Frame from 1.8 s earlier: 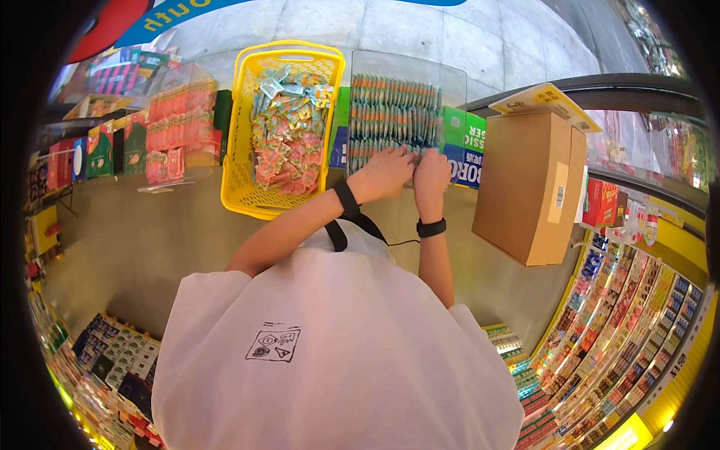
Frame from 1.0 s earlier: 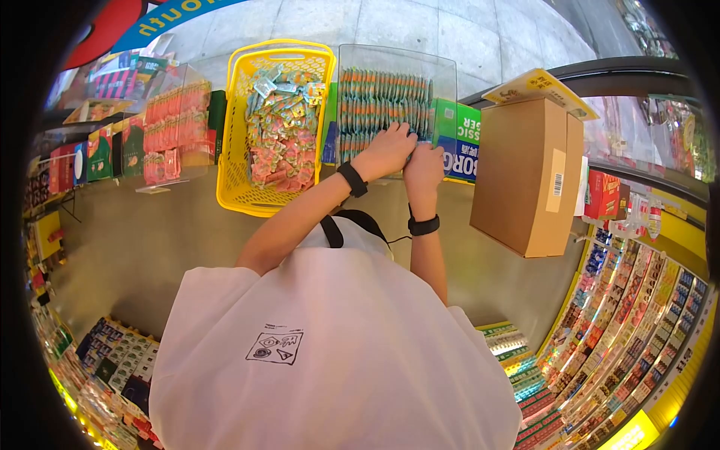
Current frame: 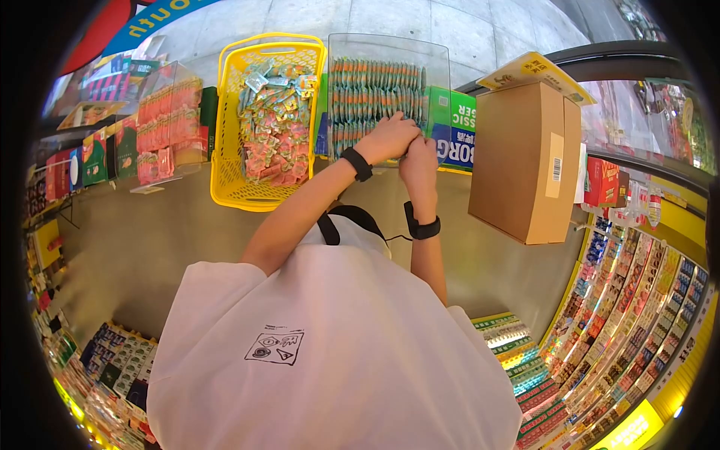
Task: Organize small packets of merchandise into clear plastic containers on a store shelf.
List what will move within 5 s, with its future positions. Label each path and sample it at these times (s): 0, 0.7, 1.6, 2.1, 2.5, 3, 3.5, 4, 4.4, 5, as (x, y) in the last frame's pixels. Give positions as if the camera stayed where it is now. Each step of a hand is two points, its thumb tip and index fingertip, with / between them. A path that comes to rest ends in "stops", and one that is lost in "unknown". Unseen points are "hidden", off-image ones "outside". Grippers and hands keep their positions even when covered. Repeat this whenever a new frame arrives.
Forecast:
left hand: (406, 143)/(415, 135) (395, 159)/(388, 130) (385, 159)/(375, 128) (394, 159)/(396, 131) (397, 159)/(398, 133) (384, 145)/(384, 133) (265, 120)/(267, 122) (264, 140)/(270, 131) (265, 146)/(266, 138) (257, 141)/(264, 133)
right hand: (406, 150)/(411, 136) (405, 139)/(416, 136) (391, 138)/(416, 132) (401, 142)/(416, 140) (404, 141)/(419, 140) (410, 138)/(418, 141) (277, 121)/(280, 116) (277, 128)/(281, 119) (275, 124)/(274, 112) (279, 125)/(280, 113)

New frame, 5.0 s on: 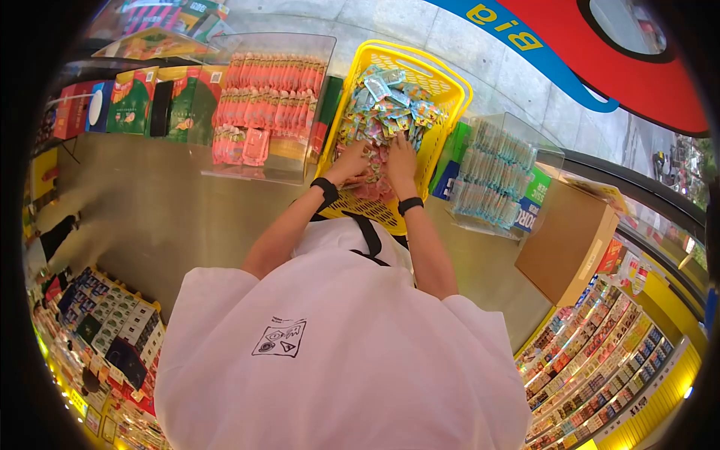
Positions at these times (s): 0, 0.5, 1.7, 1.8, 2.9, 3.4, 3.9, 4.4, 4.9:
small stack of light-blue snack packets: hidden (386, 146) (464, 197) (490, 207) (508, 208) (515, 208) (519, 209) (520, 212) (523, 206)
left hand: (365, 154)/(372, 146) (392, 148)/(394, 145) (465, 193)/(466, 184) (492, 190)/(490, 188) (502, 224)/(505, 216) (506, 202)/(503, 200) (506, 204)/(505, 203) (504, 202)/(504, 202) (519, 192)/(516, 188)
right hand: (392, 146)/(396, 133) (396, 183)/(391, 163) (467, 203)/(470, 195) (493, 210)/(498, 204) (516, 206)/(516, 210) (514, 208)/(515, 213) (511, 214)/(514, 216) (519, 222)/(519, 223) (522, 219)/(525, 212)

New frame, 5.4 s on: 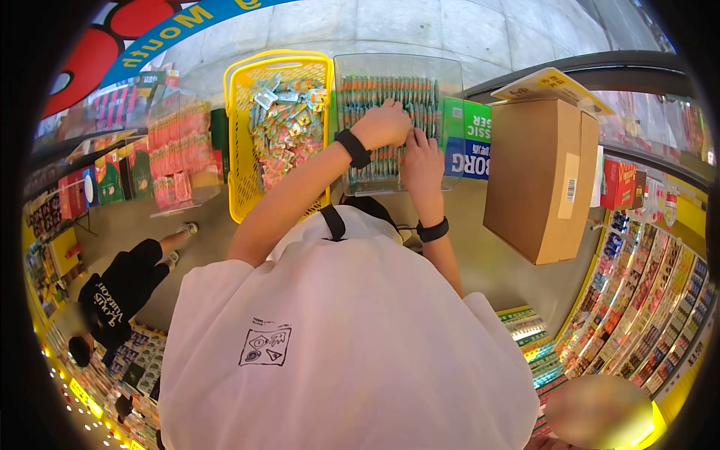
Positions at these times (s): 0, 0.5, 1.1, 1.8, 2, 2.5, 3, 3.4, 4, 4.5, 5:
small stack of light-blue snack packets: hidden hidden hidden hidden hidden hidden hidden hidden (263, 164) (275, 166) (407, 162)
left hand: (391, 132)/(395, 125) (391, 138)/(399, 120) (385, 106)/(388, 97) (263, 131)/(263, 128) (267, 142)/(266, 139) (283, 155)/(285, 150) (278, 157)/(281, 152) (276, 161)/(279, 157) (262, 162)/(266, 151) (272, 163)/(267, 144) (372, 179)/(376, 170)
right hand: (412, 150)/(412, 127) (404, 149)/(405, 131) (414, 121)/(413, 98) (342, 117)/(343, 103) (270, 135)/(273, 128) (296, 145)/(302, 137) (300, 136)/(304, 128) (298, 136)/(304, 139) (266, 155)/(266, 145) (279, 173)/(282, 155) (416, 162)/(427, 159)

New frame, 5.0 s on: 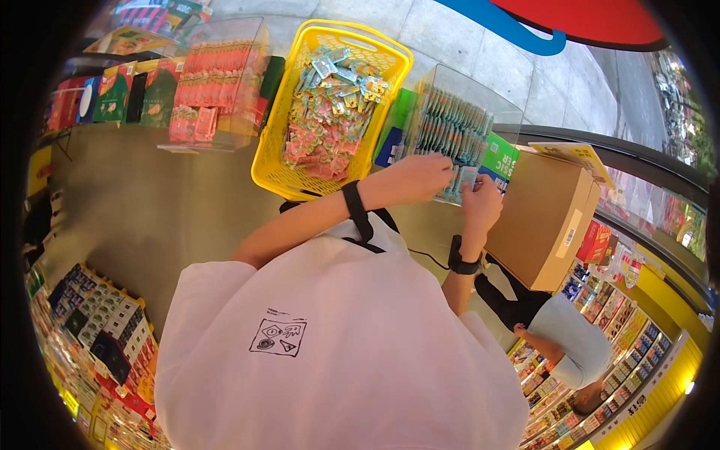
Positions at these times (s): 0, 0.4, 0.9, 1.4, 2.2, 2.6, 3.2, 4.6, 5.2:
small stack of light-blue snack packets: (466, 179) (455, 174) (451, 175) (449, 173) hidden hidden hidden hidden hidden
left hand: (438, 184)/(443, 178) (439, 200)/(439, 183) (436, 201)/(435, 182) (438, 200)/(437, 180) (443, 168)/(444, 160) (442, 168)/(442, 164) (439, 164)/(439, 159) (412, 159)/(413, 148) (306, 159)/(307, 150)
right hand: (468, 181)/(476, 181) (453, 174)/(462, 176) (453, 170)/(463, 170) (450, 168)/(460, 177) (464, 171)/(454, 160) (465, 175)/(450, 157) (467, 175)/(450, 158) (438, 137)/(446, 140) (310, 136)/(321, 128)

